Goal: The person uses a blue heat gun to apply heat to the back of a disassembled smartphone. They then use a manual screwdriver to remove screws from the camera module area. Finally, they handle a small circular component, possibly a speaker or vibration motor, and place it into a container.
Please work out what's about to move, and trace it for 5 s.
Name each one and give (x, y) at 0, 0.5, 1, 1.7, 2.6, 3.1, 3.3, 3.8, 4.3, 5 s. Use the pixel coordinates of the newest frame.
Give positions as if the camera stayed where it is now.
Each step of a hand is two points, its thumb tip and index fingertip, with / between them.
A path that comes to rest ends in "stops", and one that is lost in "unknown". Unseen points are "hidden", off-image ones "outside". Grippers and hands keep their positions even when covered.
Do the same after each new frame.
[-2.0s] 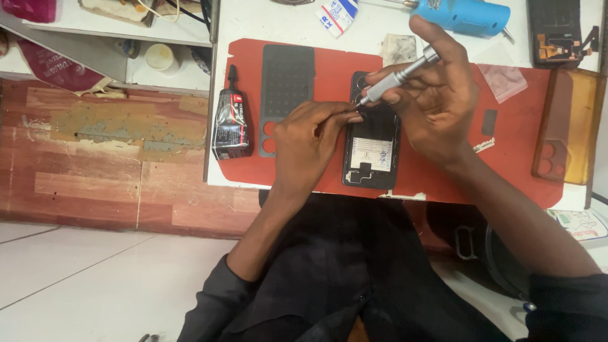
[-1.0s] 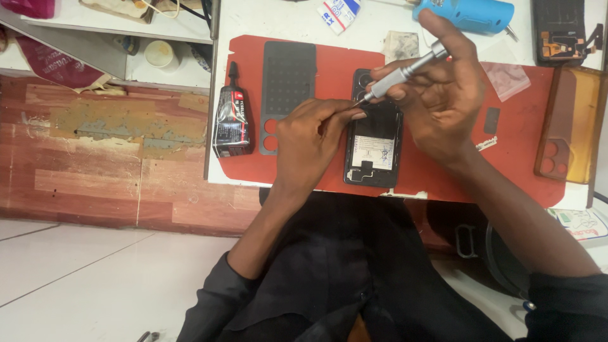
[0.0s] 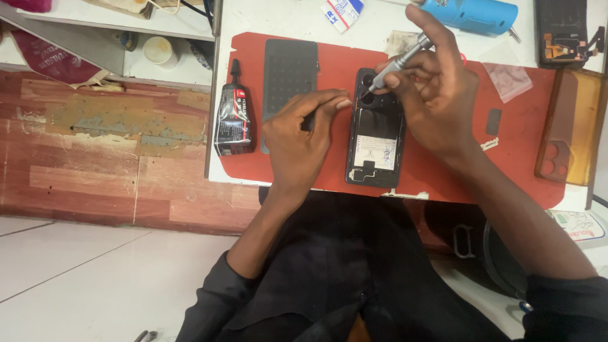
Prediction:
left hand: (336, 97)/(340, 91) (339, 97)/(340, 92) (341, 99)/(344, 95) (348, 110)/(351, 104) (348, 111)/(350, 106) (349, 111)/(350, 107) (349, 111)/(349, 105) (350, 125)/(356, 104) (349, 121)/(356, 105) (344, 119)/(350, 105)

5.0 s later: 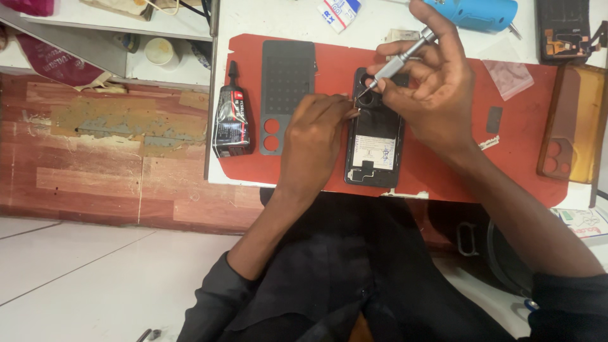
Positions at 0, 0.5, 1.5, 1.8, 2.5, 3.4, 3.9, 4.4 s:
silver precision screwdriver: (396, 63) (395, 64) (396, 65) (394, 66) (374, 84) (375, 80) (366, 84) (371, 85)
left hand: (344, 118)/(350, 104) (345, 119)/(353, 103) (348, 121)/(354, 105) (350, 117)/(351, 106) (320, 98)/(331, 87) (334, 99)/(338, 92) (339, 102)/(341, 94) (338, 103)/(340, 98)
right hand: (379, 82)/(417, 15) (380, 82)/(415, 13) (384, 83)/(419, 16) (380, 84)/(415, 19) (373, 96)/(368, 56) (381, 76)/(368, 47) (364, 93)/(357, 61) (381, 86)/(360, 52)

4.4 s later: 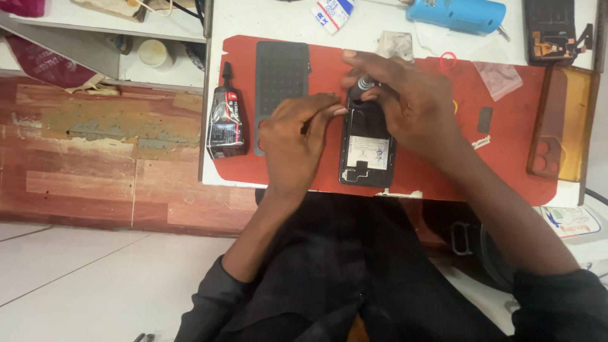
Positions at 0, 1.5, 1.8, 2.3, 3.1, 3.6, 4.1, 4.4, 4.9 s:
silver precision screwdriver: (363, 85) (394, 84) (400, 83) (416, 48) (411, 58) (413, 57) (409, 54) (413, 48) (427, 38)
left hand: (331, 104)/(333, 99) (336, 111)/(341, 98) (335, 112)/(342, 98) (334, 110)/(344, 98) (339, 105)/(342, 99) (343, 105)/(345, 101) (343, 104)/(345, 100) (358, 120)/(357, 111) (357, 117)/(353, 112)
right hand: (373, 86)/(351, 54) (380, 95)/(432, 24) (386, 95)/(440, 22) (412, 58)/(446, 7) (403, 68)/(430, 13) (401, 68)/(435, 10) (394, 71)/(426, 13) (402, 65)/(443, 4) (410, 52)/outside

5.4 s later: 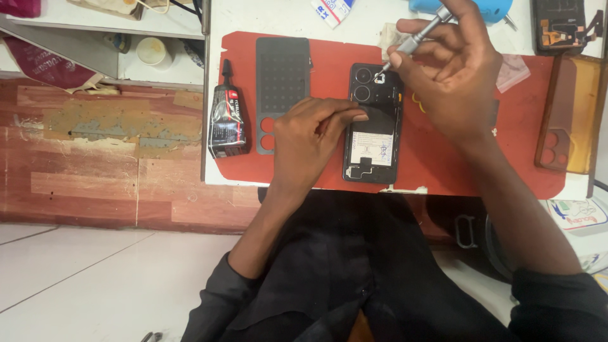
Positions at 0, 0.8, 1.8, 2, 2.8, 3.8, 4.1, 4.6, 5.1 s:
silver precision screwdriver: (414, 41) (391, 60) (390, 56) (389, 60) (394, 76) (398, 52) (396, 51) (395, 51) (379, 65)
left hand: (357, 111)/(353, 105) (347, 109)/(353, 103) (354, 109)/(352, 101) (355, 110)/(354, 104) (351, 113)/(352, 106) (341, 108)/(342, 92) (339, 104)/(343, 88) (336, 107)/(347, 84) (341, 109)/(347, 92)
right hand: (396, 55)/(433, 0) (390, 70)/(385, 29) (400, 61)/(391, 26) (394, 64)/(383, 31) (387, 85)/(413, 26) (387, 56)/(419, 8) (381, 59)/(419, 14) (378, 62)/(423, 4) (368, 74)/(383, 27)

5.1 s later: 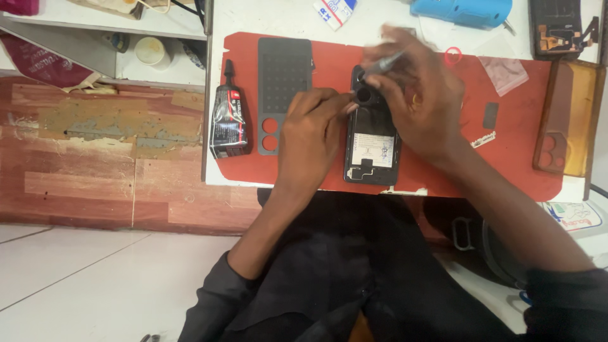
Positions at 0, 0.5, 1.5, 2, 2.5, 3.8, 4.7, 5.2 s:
silver precision screwdriver: (383, 65) (374, 53) (421, 25) (431, 115) (427, 118) (431, 121) (433, 50) (431, 53)
left hand: (344, 109)/(350, 92) (359, 111)/(354, 102) (373, 129)/(368, 118) (373, 127)/(369, 119) (371, 128)/(371, 118) (377, 133)/(374, 94) (373, 128)/(370, 120) (375, 127)/(370, 119)
right hand: (372, 74)/(388, 27) (381, 66)/(368, 28) (435, 27)/outside (413, 120)/(479, 80) (407, 123)/(476, 85) (411, 125)/(489, 90) (419, 61)/(467, 8) (417, 62)/(461, 12)

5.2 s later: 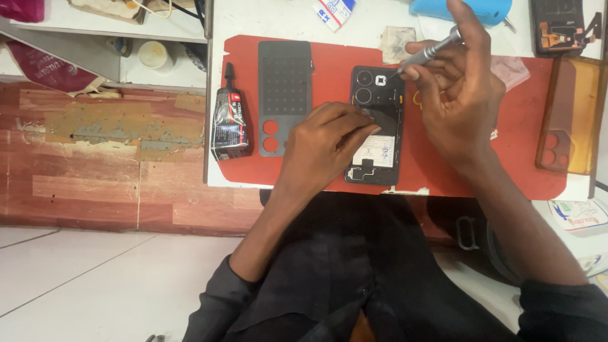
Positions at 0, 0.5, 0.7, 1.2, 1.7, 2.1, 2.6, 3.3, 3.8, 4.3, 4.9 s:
silver precision screwdriver: (427, 53) (421, 55) (413, 55) (413, 53) (411, 56) (401, 59) (410, 51) (403, 60) (431, 39) (473, 25) (432, 126)
round metal speaker with magnet: hidden hidden hidden hidden outside outside outside outside outside outside (366, 103)
left hand: (374, 129)/(368, 120) (375, 128)/(367, 121) (374, 129)/(367, 121) (398, 177)/(370, 172) (397, 170)/(362, 178) (395, 164)/(358, 174) (392, 155)/(361, 163) (290, 35)/outside unknown
right hand: (414, 63)/(457, 13) (408, 65)/(441, 16) (415, 68)/(424, 15) (409, 67)/(423, 16) (421, 67)/(414, 19) (394, 70)/(400, 18) (415, 64)/(417, 9) (403, 73)/(415, 18) (418, 54)/(468, 4) (462, 43)/outside (392, 137)/(391, 109)

